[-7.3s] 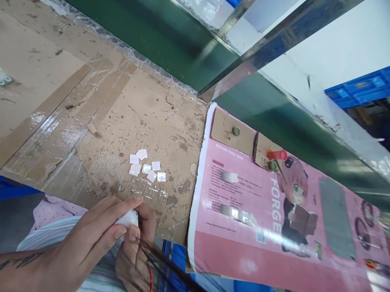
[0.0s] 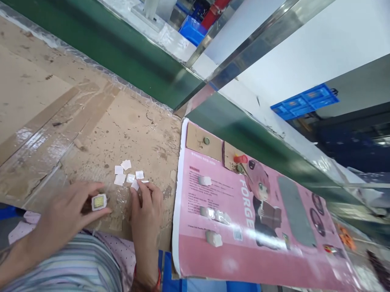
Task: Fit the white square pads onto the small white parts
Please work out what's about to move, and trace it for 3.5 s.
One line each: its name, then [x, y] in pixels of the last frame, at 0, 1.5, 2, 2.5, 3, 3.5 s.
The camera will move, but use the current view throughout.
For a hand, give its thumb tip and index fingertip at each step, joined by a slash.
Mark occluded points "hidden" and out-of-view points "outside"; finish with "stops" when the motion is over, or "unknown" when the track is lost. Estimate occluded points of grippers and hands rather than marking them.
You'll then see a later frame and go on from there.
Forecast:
small white plastic part: [99, 202] [116, 210] [116, 210] [116, 210] [119, 210] [119, 207]
white square pad: [135, 186] [113, 245] [111, 234] [112, 237] [117, 217] [117, 213]
left hand: [108, 209]/[102, 188] [98, 241]/[108, 223] [103, 230]/[106, 233] [104, 227]/[102, 231] [109, 223]/[117, 206] [110, 218]/[117, 207]
right hand: [134, 189]/[136, 180] [103, 261]/[96, 259] [116, 238]/[109, 237] [108, 255]/[101, 248] [117, 238]/[113, 224] [126, 234]/[120, 212]

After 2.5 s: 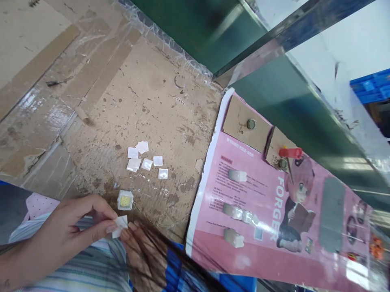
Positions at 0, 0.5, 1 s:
white square pad: [120, 225] [126, 206] [126, 203]
left hand: [111, 218]/[109, 221] [116, 212]/[126, 194] [118, 207]/[126, 196]
right hand: [115, 238]/[108, 235] [125, 225]/[121, 213] [135, 225]/[130, 206]

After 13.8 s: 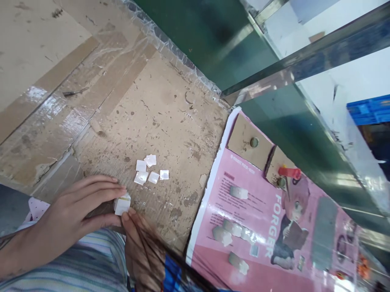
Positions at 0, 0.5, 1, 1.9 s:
white square pad: [122, 207] [123, 202] [125, 200] [124, 199]
left hand: [116, 217]/[124, 193] [115, 208]/[126, 196] [109, 207]/[126, 201] [97, 218]/[120, 215]

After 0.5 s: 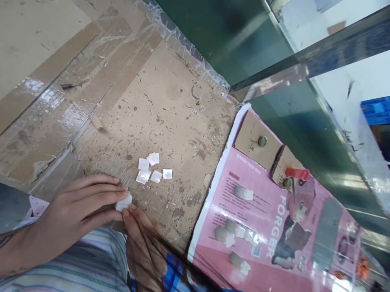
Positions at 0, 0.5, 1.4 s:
left hand: [115, 208]/[127, 196] [109, 206]/[127, 200] [97, 217]/[121, 215]

